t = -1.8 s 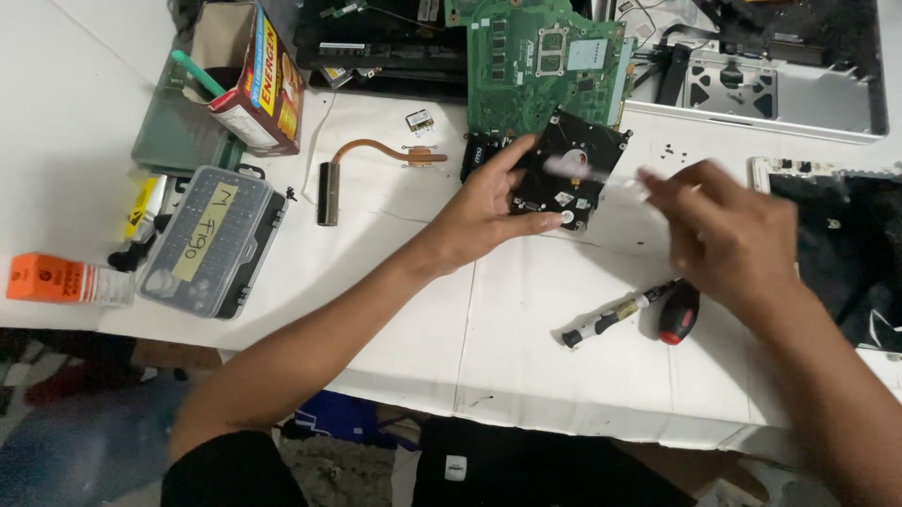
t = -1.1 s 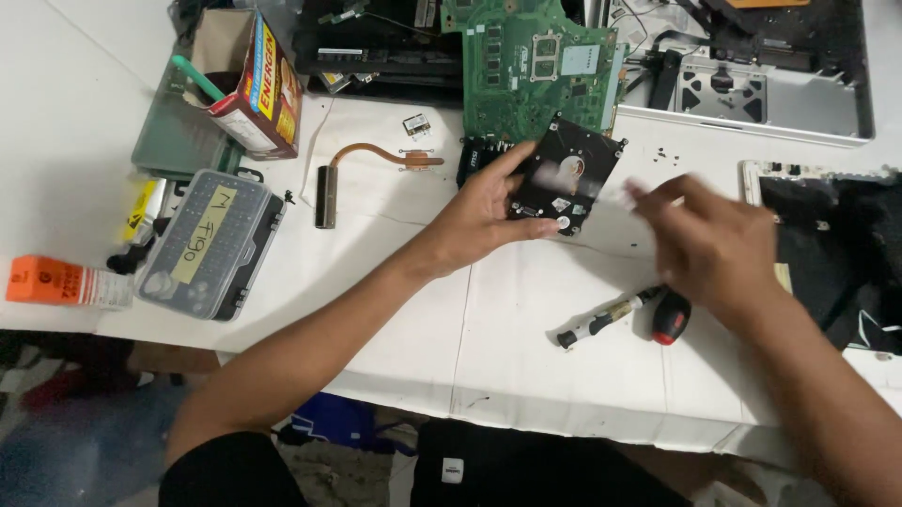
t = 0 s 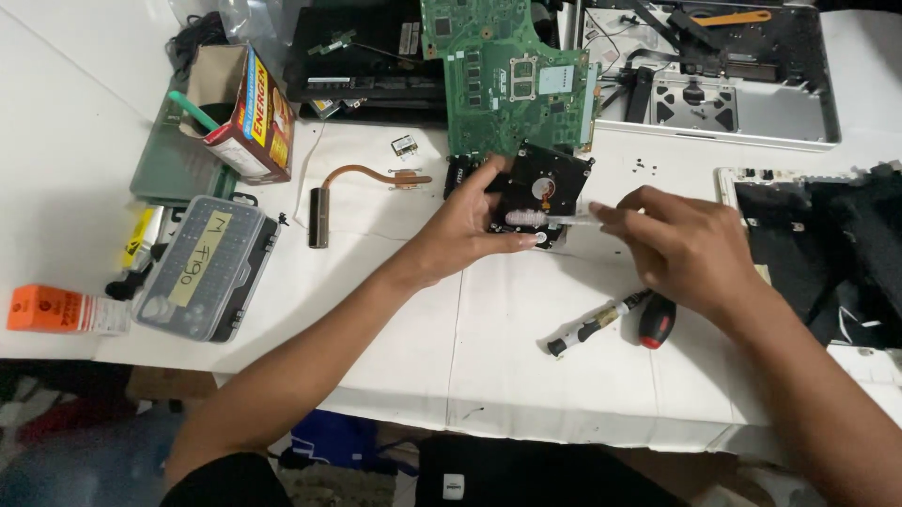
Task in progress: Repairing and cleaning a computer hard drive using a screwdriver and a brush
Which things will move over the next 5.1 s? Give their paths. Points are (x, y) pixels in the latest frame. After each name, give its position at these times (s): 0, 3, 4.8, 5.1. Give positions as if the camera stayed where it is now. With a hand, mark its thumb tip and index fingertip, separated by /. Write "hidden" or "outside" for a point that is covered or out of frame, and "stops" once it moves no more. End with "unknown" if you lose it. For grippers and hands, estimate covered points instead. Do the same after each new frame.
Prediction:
laptop hard drive: (541, 194) (561, 246) (547, 230) (531, 220)
clear toothbrush with red and white bristles: (589, 221) (606, 262) (598, 248) (579, 240)
left hand: (537, 241)/(537, 173) (555, 252)/(552, 210) (534, 244)/(539, 203) (529, 233)/(526, 184)
right hand: (644, 206)/(607, 208) outside unknown

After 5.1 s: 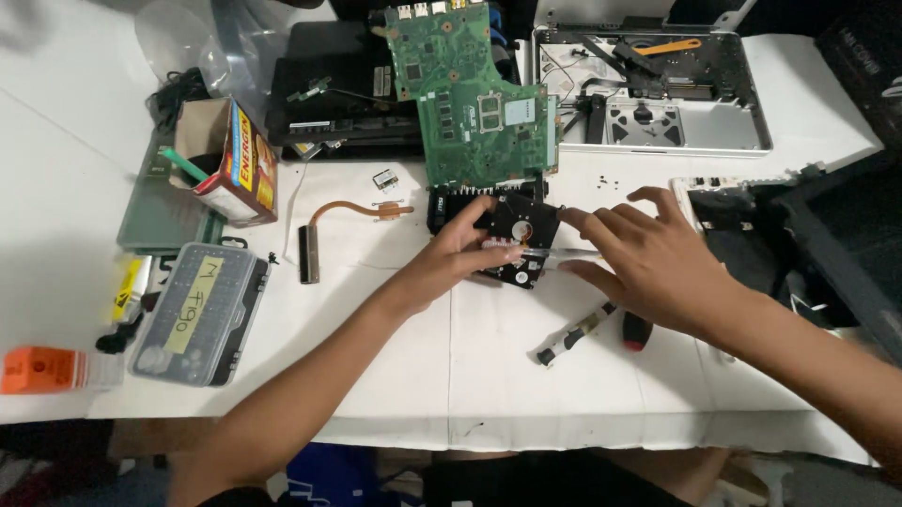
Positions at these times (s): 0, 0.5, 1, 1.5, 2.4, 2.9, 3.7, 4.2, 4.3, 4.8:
laptop hard drive: (516, 239) (518, 217) (528, 234) (523, 237) (506, 224) (513, 230) (502, 217) (502, 213) (504, 219) (543, 244)
clear toothbrush with red and white bristles: (561, 253) (580, 227) (576, 234) (634, 210) (599, 219) (605, 205) (585, 214) (568, 246) (602, 221) (622, 241)
left hand: (515, 251)/(508, 207) (516, 255)/(510, 183) (530, 263)/(532, 207) (533, 255)/(545, 212) (522, 237)/(526, 195) (498, 211)/(509, 223) (483, 199)/(484, 181) (495, 205)/(482, 175) (500, 211)/(470, 182) (531, 252)/(518, 210)
right hand: (569, 259)/(572, 219) (603, 227)/(576, 217) (608, 225)/(578, 225) (642, 218)/(640, 199) (623, 224)/(602, 213) (621, 213)/(602, 210) (598, 228)/(584, 229) (595, 243)/(567, 239) (601, 240)/(598, 220) (589, 252)/(596, 251)

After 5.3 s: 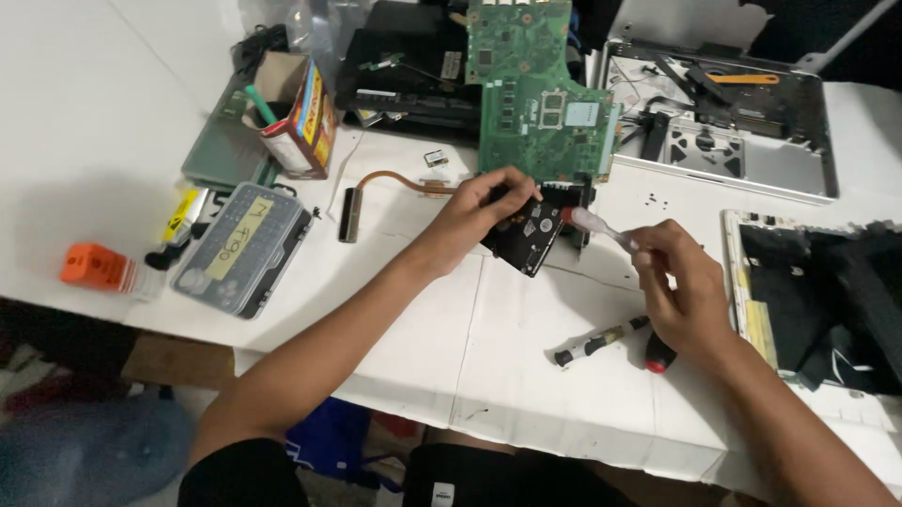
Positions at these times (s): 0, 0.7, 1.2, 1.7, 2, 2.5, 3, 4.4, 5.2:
laptop hard drive: (524, 230) (513, 220) (538, 206) (551, 211) (553, 209) (539, 199) (542, 188) (560, 216) (547, 218)
clear toothbrush with red and white bristles: (629, 244) (617, 238) (594, 254) (596, 248) (594, 252) (632, 226) (643, 218) (602, 247) (625, 236)
left hand: (533, 188)/(536, 199) (515, 173)/(521, 188) (524, 178)/(540, 168) (530, 192)/(531, 187) (531, 196)/(528, 181) (526, 181)/(537, 165) (518, 178)/(535, 155) (556, 238)/(567, 183) (557, 231)/(550, 215)
right hand: (642, 248)/(633, 238) (633, 252)/(625, 242) (635, 253)/(608, 242) (637, 251)/(612, 231) (615, 255)/(601, 246) (641, 239)/(628, 224) (647, 232)/(634, 220) (645, 243)/(620, 234) (640, 247)/(626, 234)

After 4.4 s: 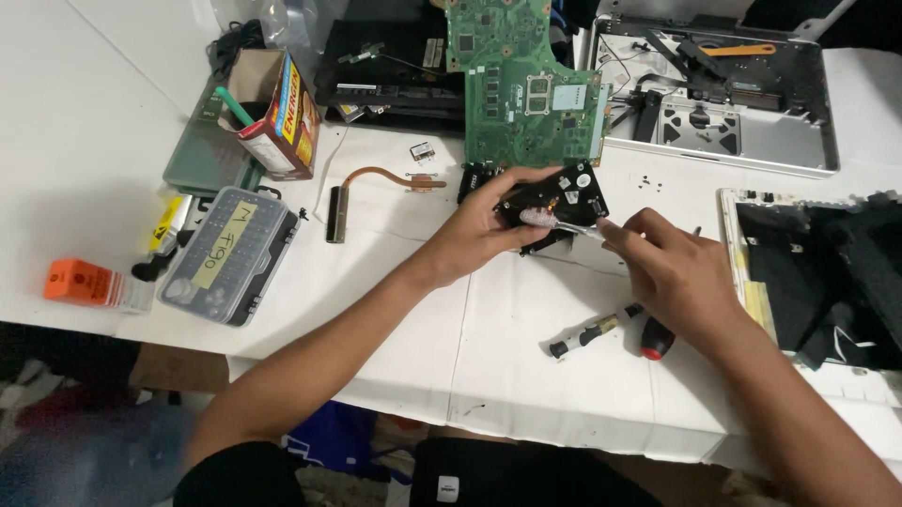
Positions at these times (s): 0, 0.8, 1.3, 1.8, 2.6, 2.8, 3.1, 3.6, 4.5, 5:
laptop hard drive: (551, 207) (537, 210) (560, 223) (578, 259) (579, 265) (578, 265) (603, 234) (579, 204) (582, 240) (582, 243)
clear toothbrush with red and white bristles: (598, 235) (620, 223) (695, 230) (683, 318) (678, 334) (677, 336) (697, 347) (696, 312) (667, 276) (662, 278)
left hand: (547, 230)/(556, 172) (548, 223)/(540, 207) (560, 242)/(567, 218) (578, 274)/(595, 256) (577, 267)/(590, 259) (578, 272)/(590, 262) (582, 302)/(589, 200) (565, 260)/(553, 170) (571, 254)/(578, 206) (573, 259)/(580, 213)
right hand: (642, 229)/(615, 221) (636, 234)/(621, 221) (657, 239)/(675, 208) (620, 271)/(617, 262) (618, 274)/(613, 270) (619, 271)/(613, 268) (656, 273)/(654, 269) (670, 224)/(669, 222) (609, 245)/(609, 237) (606, 257)/(618, 247)

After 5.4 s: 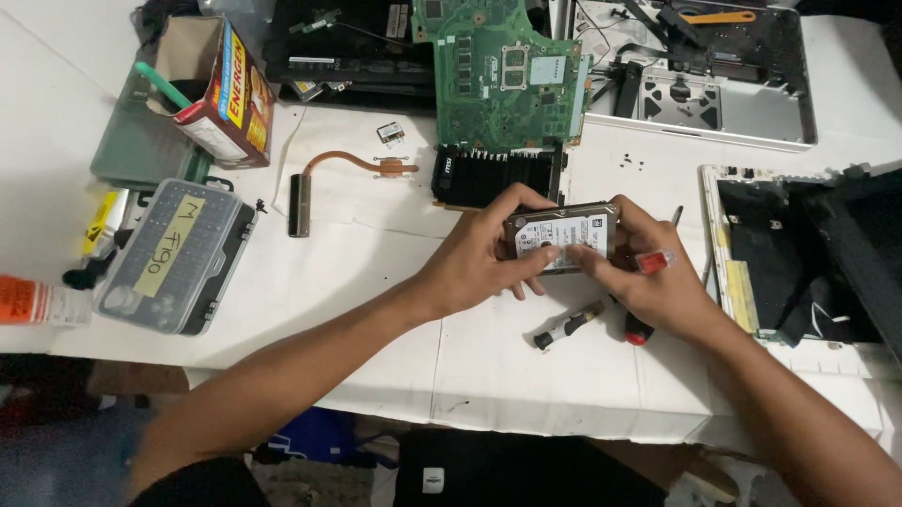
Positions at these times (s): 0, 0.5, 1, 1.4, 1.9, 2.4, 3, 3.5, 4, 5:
laptop hard drive: (561, 238) (564, 239) (560, 238) (561, 238) (561, 237) (564, 237) (592, 215) stops
clear toothbrush with red and white bristles: (637, 259) (630, 267) (632, 269) (632, 272) (632, 269) (632, 268) (676, 239) stops
left hand: (550, 257)/(554, 210) (558, 259)/(564, 208) (553, 256)/(556, 203) (544, 250)/(556, 205) (543, 255)/(559, 207) (538, 258)/(561, 203) (541, 259)/(557, 189) (541, 258)/(558, 181) stops
right hand: (583, 255)/(593, 240) (590, 245)/(593, 245) (589, 240)/(591, 237) (589, 243)/(591, 239) (592, 240)/(593, 239) (594, 237)/(594, 236) (622, 211)/(609, 213) (626, 204)/(610, 206) stops

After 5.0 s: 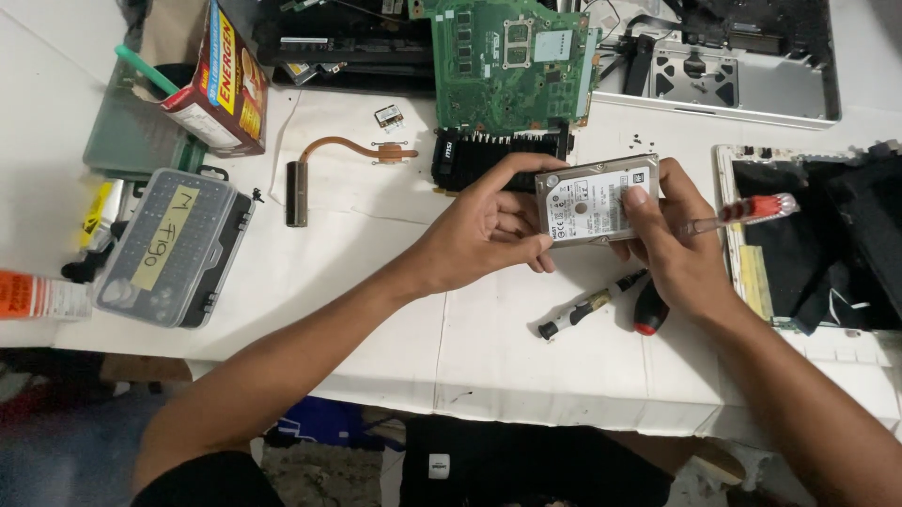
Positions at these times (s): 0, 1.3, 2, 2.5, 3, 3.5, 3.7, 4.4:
laptop hard drive: (598, 201) (533, 185) (531, 193) (515, 173) (503, 180) (499, 180) (496, 177) (526, 212)
clear toothbrush with red and white bristles: (691, 227) (611, 186) (586, 210) (616, 177) (608, 183) (608, 180) (567, 221) (615, 204)
left hand: (547, 245)/(562, 162) (530, 217)/(535, 144) (528, 228)/(537, 158) (513, 206)/(516, 134) (462, 140)/(522, 127) (442, 125)/(524, 129) (440, 121)/(520, 125) (530, 276)/(552, 162)
right hand: (634, 190)/(619, 190) (622, 205)/(603, 199) (617, 229)/(575, 205) (631, 201)/(606, 183) (629, 211)/(602, 200) (626, 209)/(603, 191) (612, 237)/(565, 216) (632, 225)/(617, 216)

